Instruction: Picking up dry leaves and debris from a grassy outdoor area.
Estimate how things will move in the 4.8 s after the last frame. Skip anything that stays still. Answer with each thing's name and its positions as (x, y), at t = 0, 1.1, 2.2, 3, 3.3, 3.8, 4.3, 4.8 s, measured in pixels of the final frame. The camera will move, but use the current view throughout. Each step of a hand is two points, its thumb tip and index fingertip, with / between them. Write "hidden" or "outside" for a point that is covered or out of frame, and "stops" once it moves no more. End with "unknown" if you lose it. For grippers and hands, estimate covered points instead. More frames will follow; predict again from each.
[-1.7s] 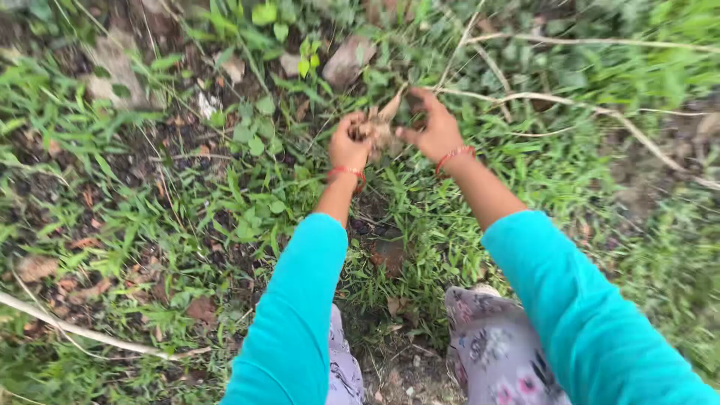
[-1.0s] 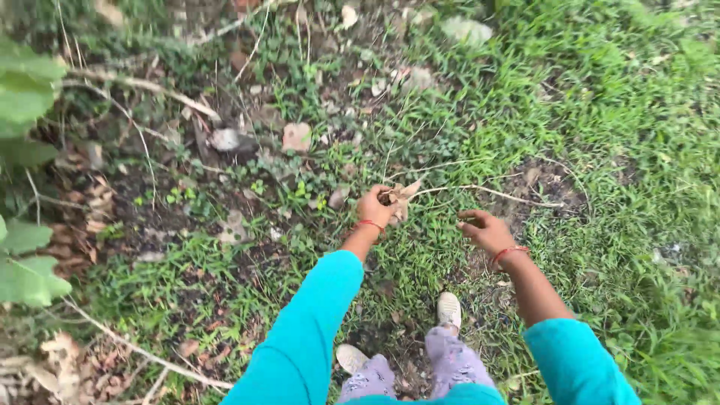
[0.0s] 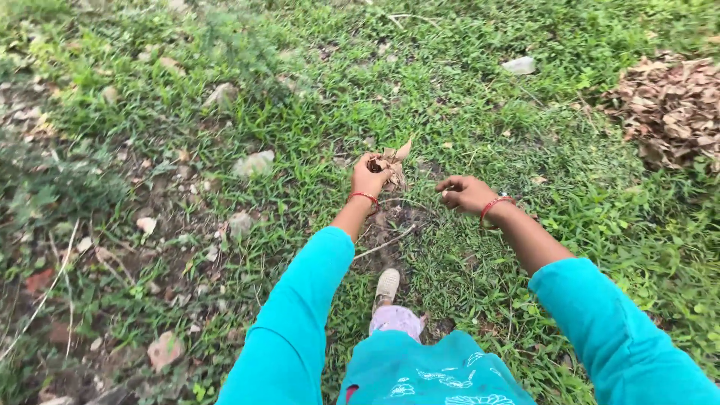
bunch of dry brown leaves: (389, 166) (548, 64) (675, 14) outside outside hidden hidden hidden
left hand: (390, 171)/(383, 158) (547, 68)/(544, 58) (673, 18)/(674, 5) outside outside outside outside outside
right hand: (445, 194)/(437, 189) (615, 101)/(617, 99) outside outside outside outside outside outside

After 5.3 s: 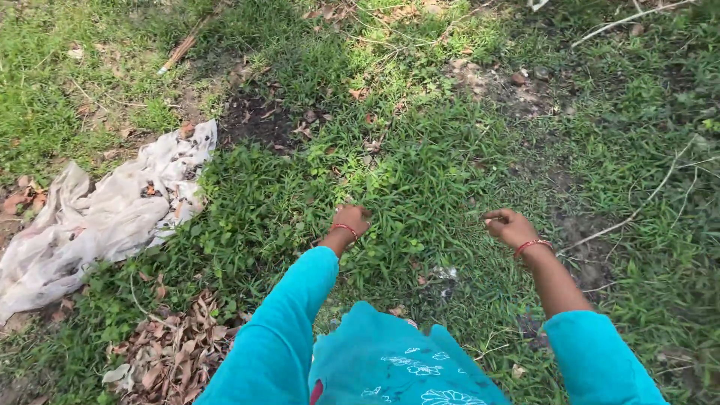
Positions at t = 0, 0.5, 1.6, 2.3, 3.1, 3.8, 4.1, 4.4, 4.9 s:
left hand: (370, 224)/(366, 214) (402, 226)/(405, 217) (220, 167)/(220, 160) (238, 83)/(241, 81) (226, 20)/(230, 19) (244, 22)/(247, 26) (256, 28)/(253, 32) (260, 30)/(254, 34) (272, 49)/(275, 52)
right hand: (486, 222)/(485, 219) (546, 261)/(541, 255) (300, 105)/(297, 105) (307, 53)/(305, 55) (305, 29)/(304, 29) (291, 53)/(295, 50) (287, 62)/(291, 61) (291, 56)/(295, 57) (286, 75)/(289, 76)

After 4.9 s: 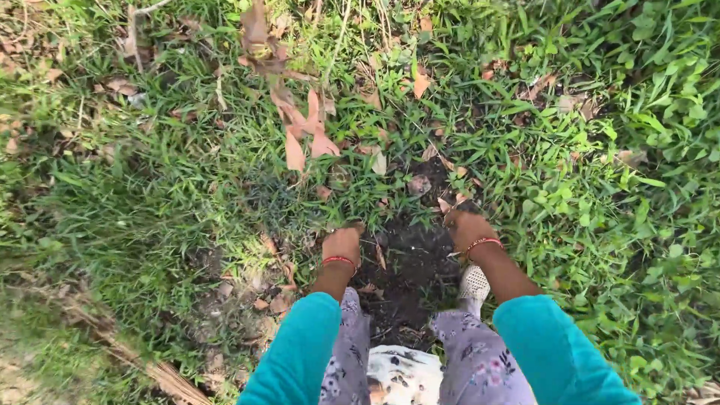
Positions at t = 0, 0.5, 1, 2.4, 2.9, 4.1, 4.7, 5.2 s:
bunch of dry tan leaves: hidden hidden hidden (394, 128) (403, 126) (403, 143) (407, 153) (382, 161)
long pale dry leaf: hidden hidden hidden hidden hidden hidden (426, 157) (400, 164)
left hand: (352, 243)/(356, 236) (413, 213)/(423, 203) (421, 144)/(433, 143) (390, 107)/(395, 112) (399, 108)/(404, 111) (411, 126)/(411, 124) (421, 131)/(426, 131) (397, 152)/(396, 150)
right hand: (453, 226)/(447, 218) (444, 220)/(437, 199) (444, 187)/(435, 179) (429, 159)/(423, 156) (432, 164)/(425, 159) (426, 162)/(429, 156) (427, 150)/(431, 150) (401, 201)/(396, 195)

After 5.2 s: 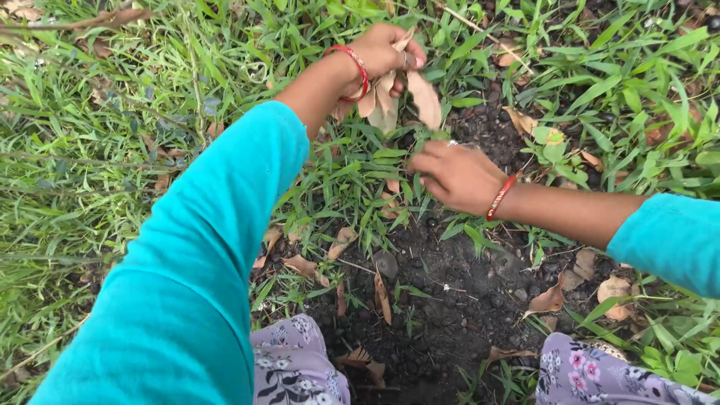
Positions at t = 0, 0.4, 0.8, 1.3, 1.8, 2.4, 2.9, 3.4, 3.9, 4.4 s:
bunch of dry tan leaves: (388, 92) (397, 95) (388, 99) (390, 98) (423, 107) (441, 101) (436, 106) (445, 106) (451, 109) (458, 148)
long pale dry leaf: (425, 100) (442, 103) (418, 100) (416, 103) (447, 113) (456, 109) (444, 115) (450, 117) (453, 118) (452, 155)
small reddish dry leaf: (393, 186) (393, 186) (390, 184) (426, 156) (481, 105) (477, 97) (470, 112) (479, 110) (483, 111) (476, 158)
curled yellow-brown dry leaf: (521, 121) (521, 121) (521, 121) (521, 121) (521, 121) (521, 121) (521, 121) (513, 64) (486, 76) (504, 142)
left hand: (419, 70)/(418, 68) (440, 62)/(434, 64) (422, 65)/(430, 59) (425, 66)/(431, 54) (480, 73)/(486, 64) (465, 50)/(465, 62) (462, 66)/(465, 73) (473, 69)/(475, 73) (473, 70)/(464, 83) (497, 132)/(484, 140)
right hand: (423, 173)/(411, 158) (416, 210)/(406, 206) (418, 210)/(400, 201) (442, 156)/(439, 148) (483, 76)/(485, 69) (523, 127)/(526, 113) (523, 116)/(527, 111) (522, 66)/(530, 62) (487, 93)/(492, 90) (532, 180)/(535, 169)

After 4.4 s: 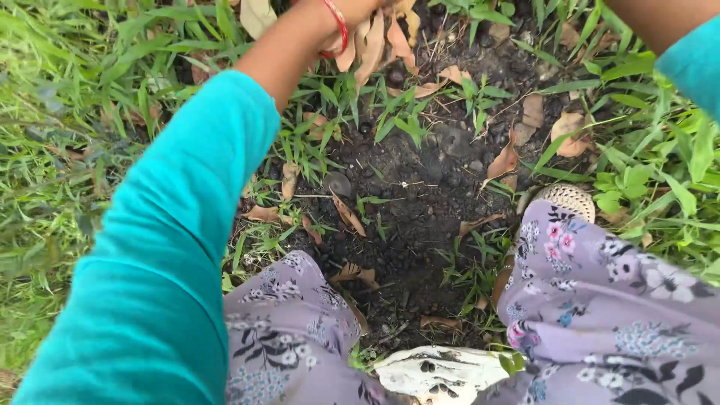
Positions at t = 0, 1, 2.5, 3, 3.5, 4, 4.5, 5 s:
bunch of dry tan leaves: (374, 39) (439, 148) hidden hidden hidden hidden hidden hidden
left hand: (408, 3)/(400, 18) (453, 136)/(437, 122) unknown
right hand: (470, 43)/(473, 27) (522, 113)/(526, 103) unknown

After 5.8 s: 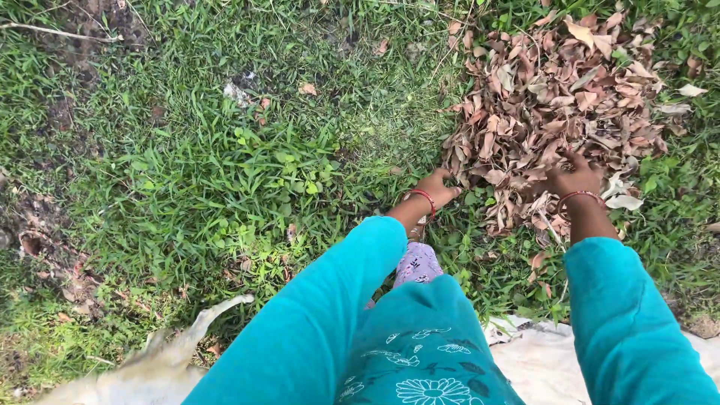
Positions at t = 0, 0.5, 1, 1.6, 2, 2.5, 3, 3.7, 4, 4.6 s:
small tan dry leaf: (307, 89) (307, 89) (307, 89) (307, 89) (307, 89) (307, 89) (307, 89) hidden hidden (327, 104)
left hand: (462, 189)/(447, 169) (361, 229)/(357, 223) (297, 279)/(295, 271) (298, 196)/(297, 188) (302, 144)/(301, 134) (296, 95)/(294, 87) (307, 106)/(301, 103) (315, 104)/(301, 105) (312, 111)/(298, 104) (332, 115)/(329, 112)
right hand: (548, 171)/(569, 153) (460, 173)/(470, 161) (307, 244)/(307, 227) (390, 129)/(383, 118) (397, 92)/(392, 83) (382, 59)/(382, 52) (383, 76)/(386, 73) (369, 71)/(381, 64) (371, 75)/(382, 57) (391, 83)/(393, 63)

